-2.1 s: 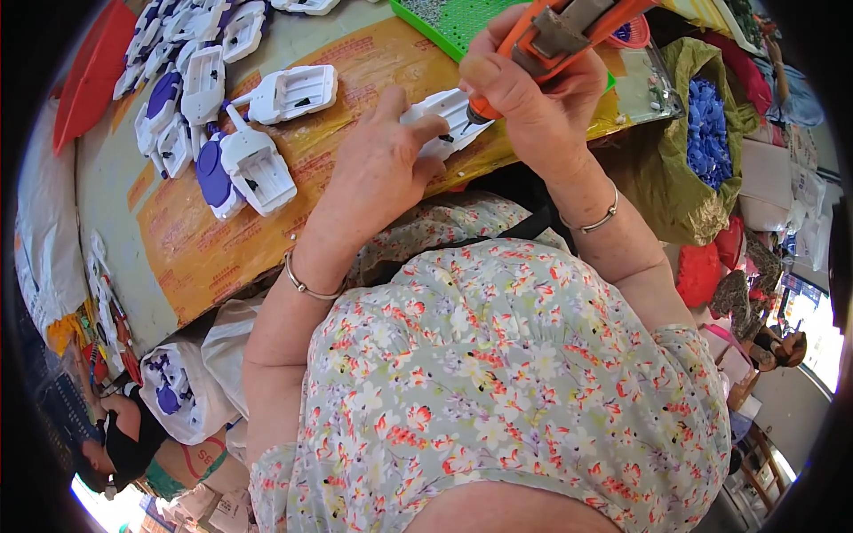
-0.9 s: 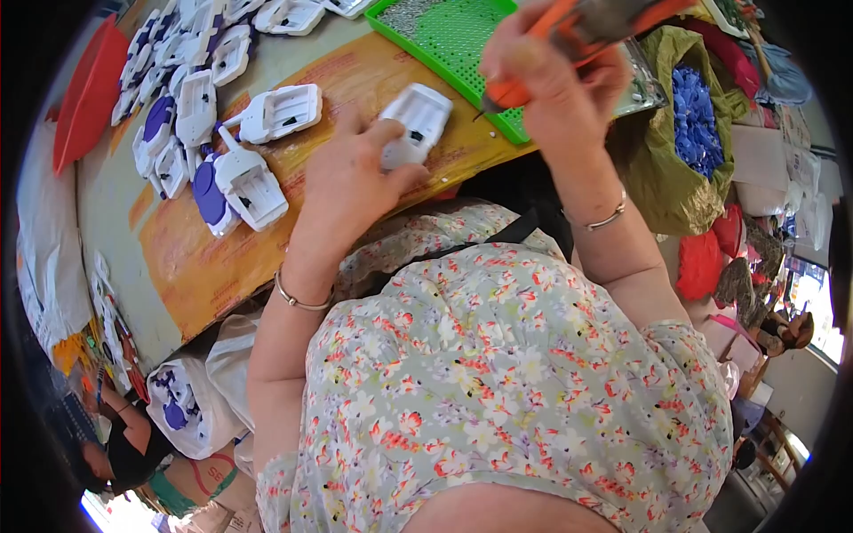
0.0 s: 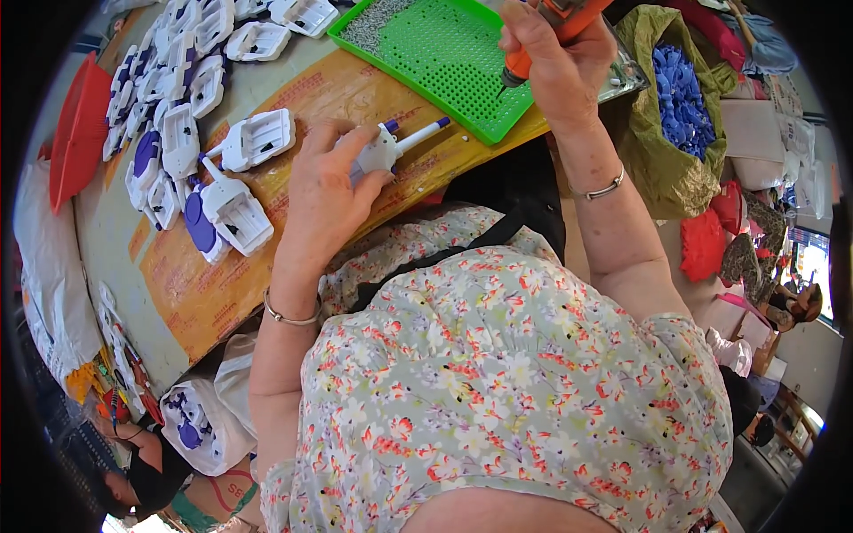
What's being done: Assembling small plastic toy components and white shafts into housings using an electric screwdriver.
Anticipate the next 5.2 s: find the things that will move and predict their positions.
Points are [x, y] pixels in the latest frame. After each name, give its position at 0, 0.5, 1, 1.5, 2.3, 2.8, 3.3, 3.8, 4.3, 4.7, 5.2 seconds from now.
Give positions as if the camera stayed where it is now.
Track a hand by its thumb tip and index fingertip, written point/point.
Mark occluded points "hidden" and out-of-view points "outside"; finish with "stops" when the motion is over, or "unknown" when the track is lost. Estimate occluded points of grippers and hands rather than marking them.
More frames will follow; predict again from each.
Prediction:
orange electric screwdriver: [560, 20] [516, 21] [424, 42] [395, 58] [533, 26] [588, 6] [569, 24] [563, 33] [561, 41] [563, 38] [486, 41]
white and purple toy walkie-talkie: [371, 152] [373, 154] [372, 156] [371, 162] [307, 158] [316, 124] [294, 131] stops
white and purple toy walkie-talkie: [256, 140] [256, 140] [256, 140] [256, 140] [265, 119] [384, 147] [403, 143] [410, 144] stops
left hand: [377, 173]/[370, 130] [397, 175]/[384, 134] [402, 179]/[390, 136] [400, 175]/[389, 132] [266, 136]/[257, 94] [376, 175]/[357, 100] [391, 183]/[381, 127] [399, 183]/[417, 133] [408, 179]/[429, 138] [404, 182]/[405, 154] [415, 186]/[414, 156]
right hand: [519, 19]/[541, 21] [479, 9]/outside [359, 109]/[386, 79] [320, 125]/[338, 98] [425, 89]/[449, 47] [529, 26]/[543, 7] [500, 42]/[524, 32] [493, 49]/[515, 38] [496, 45]/[521, 42] [492, 52]/[518, 44] [420, 107]/[453, 47]

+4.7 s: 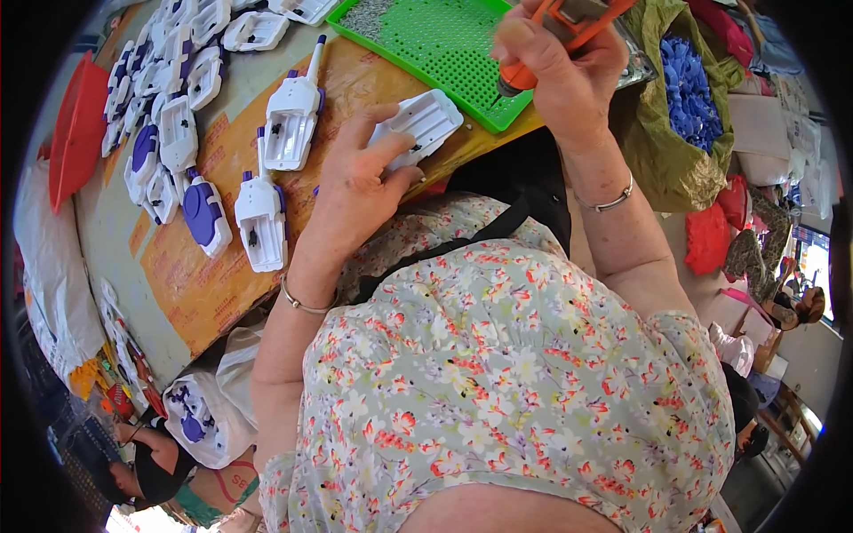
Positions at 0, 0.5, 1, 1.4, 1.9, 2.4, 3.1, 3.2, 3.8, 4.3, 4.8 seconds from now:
orange electric screwdriver: [570, 24] [489, 24] [500, 19] [503, 22] [515, 16] [592, 13] [607, 12] [614, 5] [463, 12] [432, 23] [582, 8]
white and purple toy walkie-talkie: [413, 132] [395, 136] [379, 142] [380, 141] [391, 138] [410, 132] [407, 136] [403, 136] [393, 136] [399, 138] [355, 135]
left hand: [405, 171]/[406, 142] [417, 175]/[415, 145] [421, 174]/[418, 146] [419, 174]/[418, 146] [419, 175]/[420, 146] [401, 169]/[404, 137] [405, 170]/[408, 138] [408, 171]/[411, 137] [413, 173]/[417, 138] [412, 170]/[418, 137] [396, 150]/[346, 159]
right hand: [496, 37]/[523, 29] [419, 93]/[453, 30] [399, 90]/[418, 58] [415, 82]/[420, 69] [425, 67]/[434, 45] [527, 7]/[544, 0] [517, 9]/[535, 1] outside [391, 43]/[416, 16] [353, 61]/[388, 21] outside

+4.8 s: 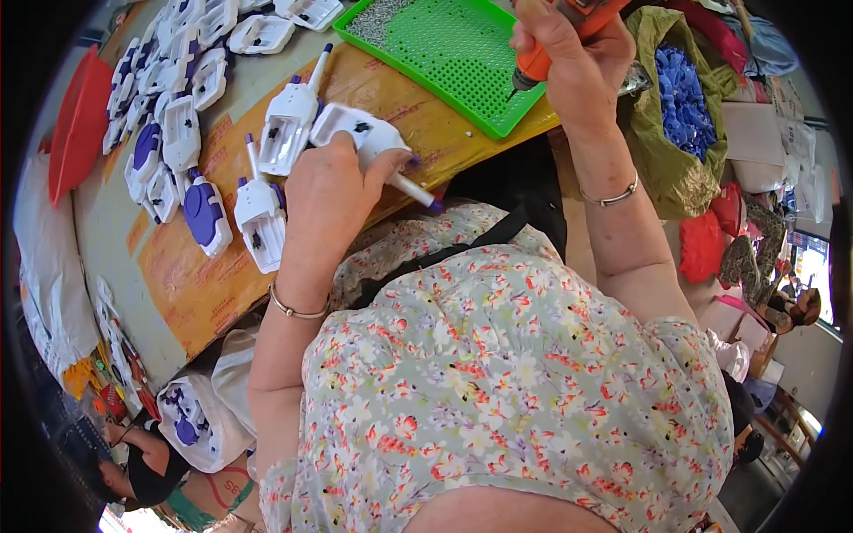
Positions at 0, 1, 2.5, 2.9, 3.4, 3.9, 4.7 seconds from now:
orange electric screwdriver: [580, 20] [585, 26] [630, 40] [626, 56] [607, 67] [497, 69] [541, 47]
white and purple toy walkie-talkie: [288, 127] [288, 127] [288, 127] [288, 127] [305, 96] [303, 99] hidden
white and purple toy walkie-talkie: [363, 139] [391, 144] [389, 151] [393, 171] [306, 140] [313, 138] [290, 404]
left hand: [398, 156]/[348, 164] [400, 169]/[396, 120] [397, 180]/[381, 125] [388, 195]/[387, 149] [320, 131]/[287, 122] [317, 155]/[310, 101] [296, 424]/[285, 389]
right hand: outside [536, 9]/outside [479, 54]/[501, 7] [556, 85]/[550, 34] [501, 123]/[524, 71] [423, 149]/[477, 20] [449, 100]/[462, 53]

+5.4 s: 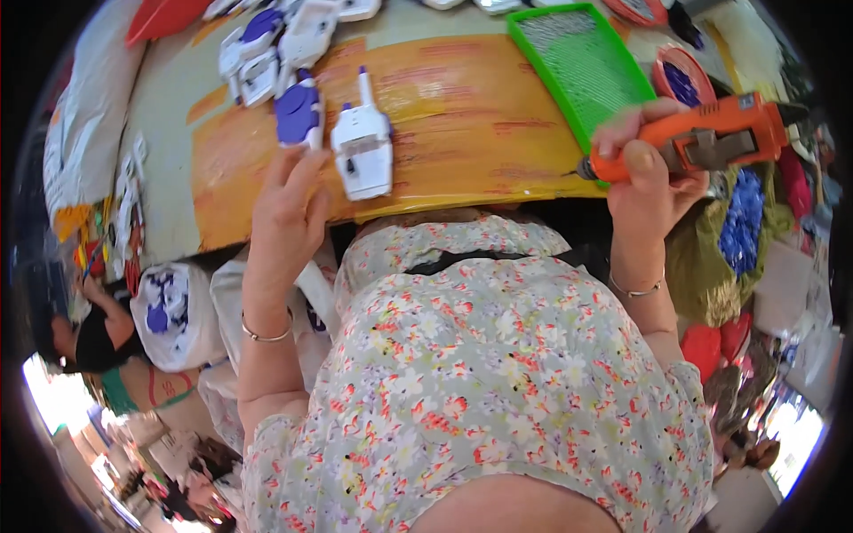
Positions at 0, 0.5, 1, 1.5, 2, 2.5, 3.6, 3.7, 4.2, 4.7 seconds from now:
orange electric screwdriver: [693, 143] [715, 116] [709, 122] [701, 120] [641, 88] [590, 64] [698, 104] [700, 106] [697, 104] [694, 111]
white and purple toy walkie-talkie: [363, 151] [475, 153] [493, 149] [505, 144] [514, 143] [513, 144] [519, 133] stops
left hand: [314, 201]/[321, 169] [461, 142]/[441, 106] [461, 181]/[481, 134] [478, 176]/[504, 151] [493, 177]/[506, 151] [497, 179]/[511, 154] [500, 168]/[504, 143] [500, 168]/[505, 143] [498, 165]/[504, 141] [505, 166]/[512, 143]
right hand: [620, 141]/[644, 113] [693, 114]/[712, 114] [675, 92]/[688, 106] [663, 85]/[680, 97] [607, 76]/[647, 54] [517, 61]/[555, 41] [682, 66]/[695, 73] [683, 65]/[696, 71] [681, 62]/[693, 70] [676, 78]/[695, 69]

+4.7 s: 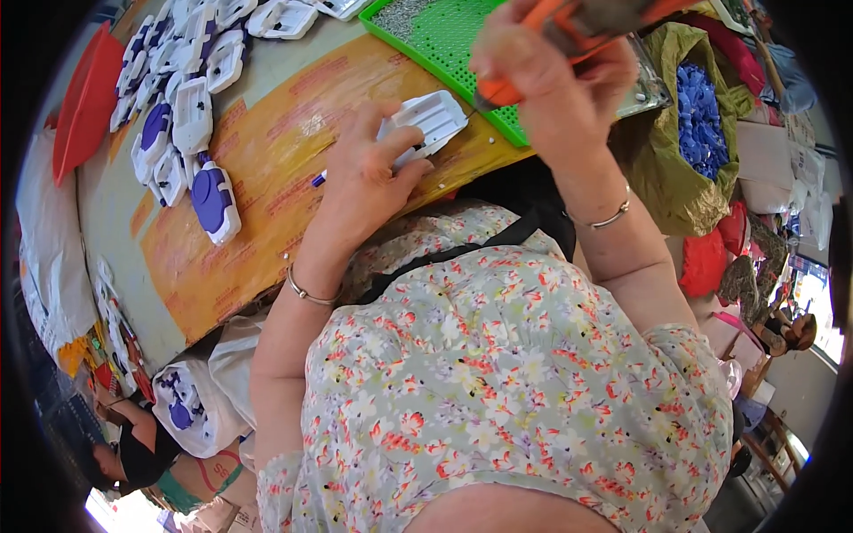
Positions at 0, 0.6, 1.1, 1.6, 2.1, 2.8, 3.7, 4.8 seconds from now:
orange electric screwdriver: [580, 27] [496, 29] [493, 37] [613, 11] [607, 19] [623, 25] [465, 35] [553, 38]
white and purple toy walkie-talkie: [418, 129] [422, 132] [417, 134] [365, 135] [365, 143] [397, 143] [407, 144] [289, 102]
left hand: [418, 164]/[415, 140] [421, 167]/[422, 140] [424, 168]/[424, 139] [392, 152]/[366, 133] [365, 169]/[363, 129] [401, 172]/[396, 124] [409, 173]/[411, 124] [257, 160]/[216, 142]
right hand: outside [405, 105]/[437, 86] [401, 87]/[415, 67] [543, 28]/[571, 5] outside outside [395, 133]/[420, 104] [473, 78]/[482, 38]

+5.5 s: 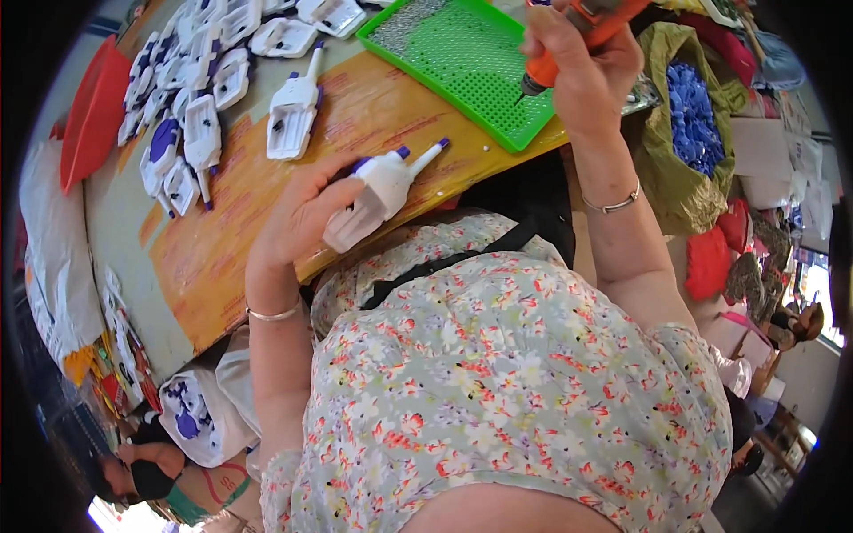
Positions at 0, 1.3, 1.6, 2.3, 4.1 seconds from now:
orange electric screwdriver: [586, 27] [600, 36] [520, 44] [451, 67] [591, 59]
white and purple toy walkie-talkie: [369, 200] [411, 159] [413, 162] [415, 166] [417, 153]
left hand: [357, 191]/[367, 163] [418, 187]/[410, 139] [421, 186]/[413, 140] [424, 186]/[417, 141] [395, 192]/[389, 137]
right hand: [593, 44]/[608, 24] [567, 18]/[578, 3] [430, 111]/[460, 76] [379, 121]/[389, 76] [535, 52]/[562, 52]

